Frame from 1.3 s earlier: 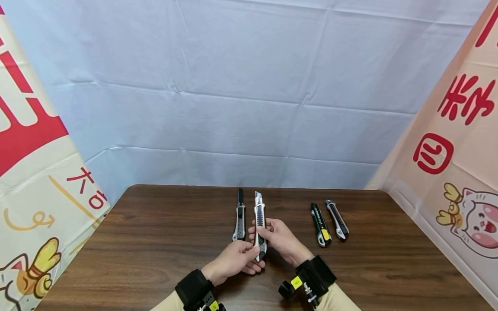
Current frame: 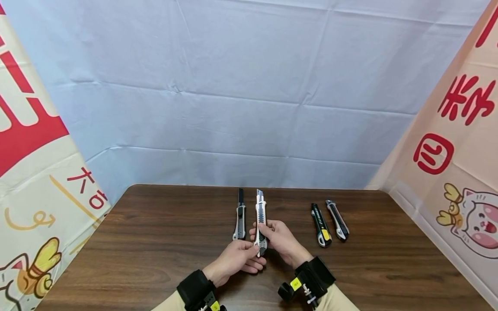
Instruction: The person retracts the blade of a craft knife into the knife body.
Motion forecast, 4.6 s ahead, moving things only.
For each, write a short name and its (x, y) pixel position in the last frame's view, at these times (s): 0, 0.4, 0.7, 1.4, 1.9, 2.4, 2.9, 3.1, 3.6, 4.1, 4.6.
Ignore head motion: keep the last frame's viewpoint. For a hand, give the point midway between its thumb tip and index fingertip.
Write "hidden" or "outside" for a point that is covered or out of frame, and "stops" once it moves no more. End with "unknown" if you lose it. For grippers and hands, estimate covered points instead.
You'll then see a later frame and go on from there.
right hand: (262, 224) (262, 226) (262, 226) (261, 228) (262, 223) (261, 226) (261, 226) (261, 227) (261, 229) (263, 228) (273, 226)

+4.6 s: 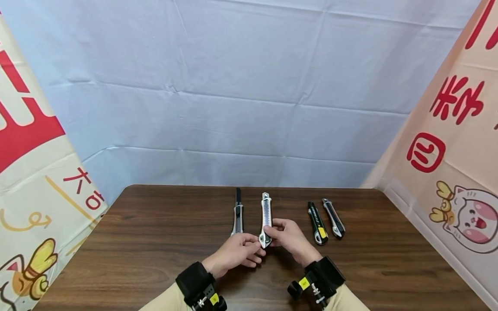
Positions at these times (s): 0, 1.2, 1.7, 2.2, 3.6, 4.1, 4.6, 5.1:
silver and black craft knife with ribbed track: (266, 220) (299, 223) stops
left hand: (267, 244) (264, 242) (265, 242) (257, 238) (222, 237) (224, 238) (227, 238) (237, 239)
right hand: (271, 225) (305, 225) (306, 227) (306, 219) (243, 215) (242, 217) (244, 221) (246, 219)

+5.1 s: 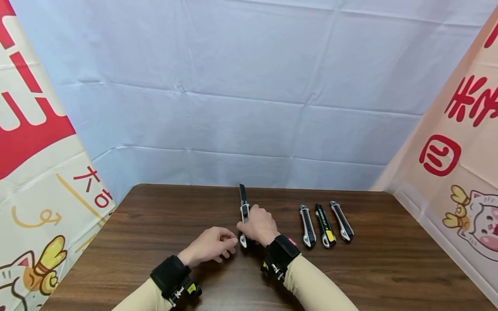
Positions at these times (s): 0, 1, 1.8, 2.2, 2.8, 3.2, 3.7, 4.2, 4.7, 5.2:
silver craft knife with dotted grip: (245, 221) (253, 225) (259, 231) (259, 231) (258, 232) (259, 233) stops
left hand: (243, 241) (258, 251) (262, 258) (263, 251) (264, 254) (265, 251) (265, 254) stops
right hand: (252, 221) (259, 225) (262, 217) (262, 218) (260, 217) (260, 218) stops

